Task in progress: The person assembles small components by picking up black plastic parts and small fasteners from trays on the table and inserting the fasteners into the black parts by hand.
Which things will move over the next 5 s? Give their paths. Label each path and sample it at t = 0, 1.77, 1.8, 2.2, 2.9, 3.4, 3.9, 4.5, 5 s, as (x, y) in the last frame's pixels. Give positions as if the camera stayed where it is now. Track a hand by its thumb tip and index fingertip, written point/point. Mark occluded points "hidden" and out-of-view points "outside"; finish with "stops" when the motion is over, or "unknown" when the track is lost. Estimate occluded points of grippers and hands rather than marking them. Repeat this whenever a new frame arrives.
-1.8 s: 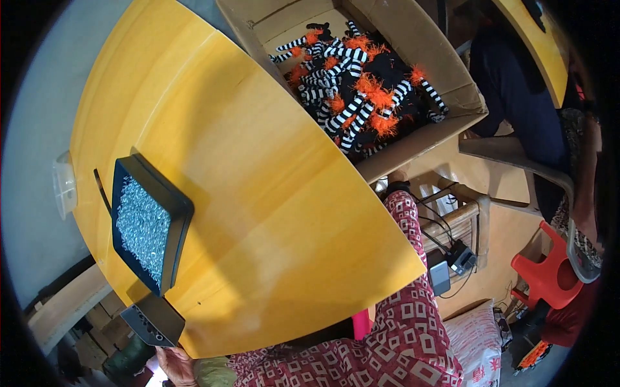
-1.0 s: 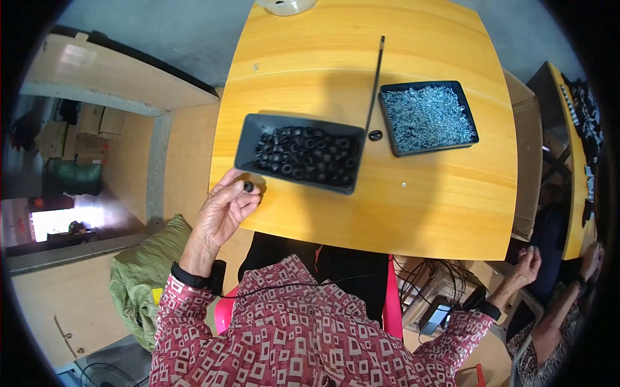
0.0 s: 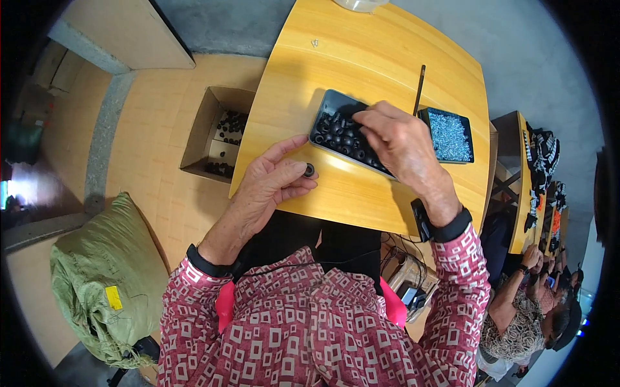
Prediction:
black plastic bead: (309, 170) (368, 176) (368, 177) (380, 186) (398, 191) (400, 186) (408, 189) (432, 213) (432, 223)
gray tray of black beads: (353, 135) (384, 122) stops
small metal fastener: hidden hidden hidden hidden (455, 140) (460, 133) (461, 141) (443, 219) (440, 231)
left hand: (300, 164)/(303, 141) (365, 168)/(363, 152) (366, 169)/(364, 154) (378, 180)/(379, 166) (394, 185)/(398, 175) (397, 182)/(401, 172) (405, 186)/(409, 175) (424, 216)/(429, 201) (423, 230)/(430, 210)
right hand: (373, 129)/(368, 118) (443, 142)/(443, 131) (444, 142)/(444, 131) (448, 145)/(448, 136) (456, 144)/(457, 139) (462, 137)/(459, 133) (464, 145)/(463, 140) (445, 226)/(451, 220) (438, 237)/(446, 232)

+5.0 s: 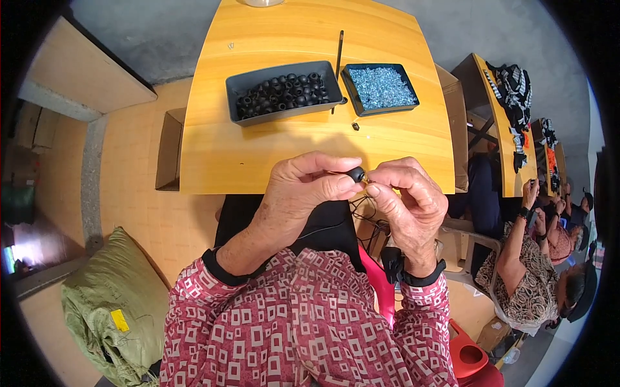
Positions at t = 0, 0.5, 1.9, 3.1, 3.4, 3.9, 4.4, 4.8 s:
black plastic bead: (356, 174) (354, 171) (346, 171) (347, 170) (354, 159) (339, 170) stops
small metal fastener: (366, 180) (365, 177) (360, 179) hidden hidden (349, 177) stops
left hand: (345, 184)/(351, 162) (340, 173)/(350, 160) (340, 180)/(344, 164) (334, 179)/(340, 168) (344, 182)/(349, 165) (329, 172)/(330, 164) stops
right hand: (368, 188)/(373, 180) (370, 183)/(372, 175) (363, 186)/(366, 176) (354, 181)/(356, 171) (358, 170)/(362, 163) (356, 179)/(358, 172) (352, 182)/(355, 176) (351, 186)/(355, 175)

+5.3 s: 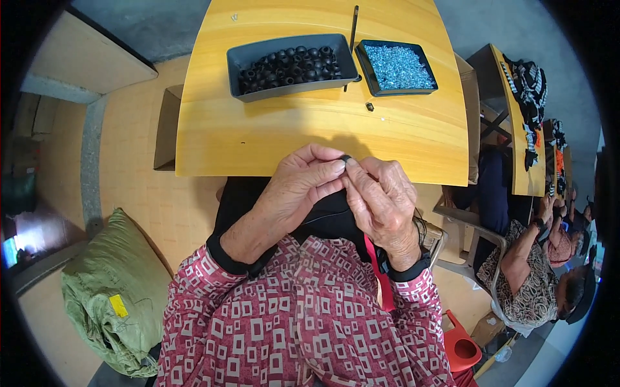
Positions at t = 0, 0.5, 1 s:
small black plastic piece: (370, 106) (370, 106) (374, 133)
left hand: (336, 165)/(339, 156) (327, 158)/(334, 143) (336, 159)/(342, 146)
right hand: (354, 183)/(354, 164) (379, 112)/(381, 104) (378, 136)/(376, 126)

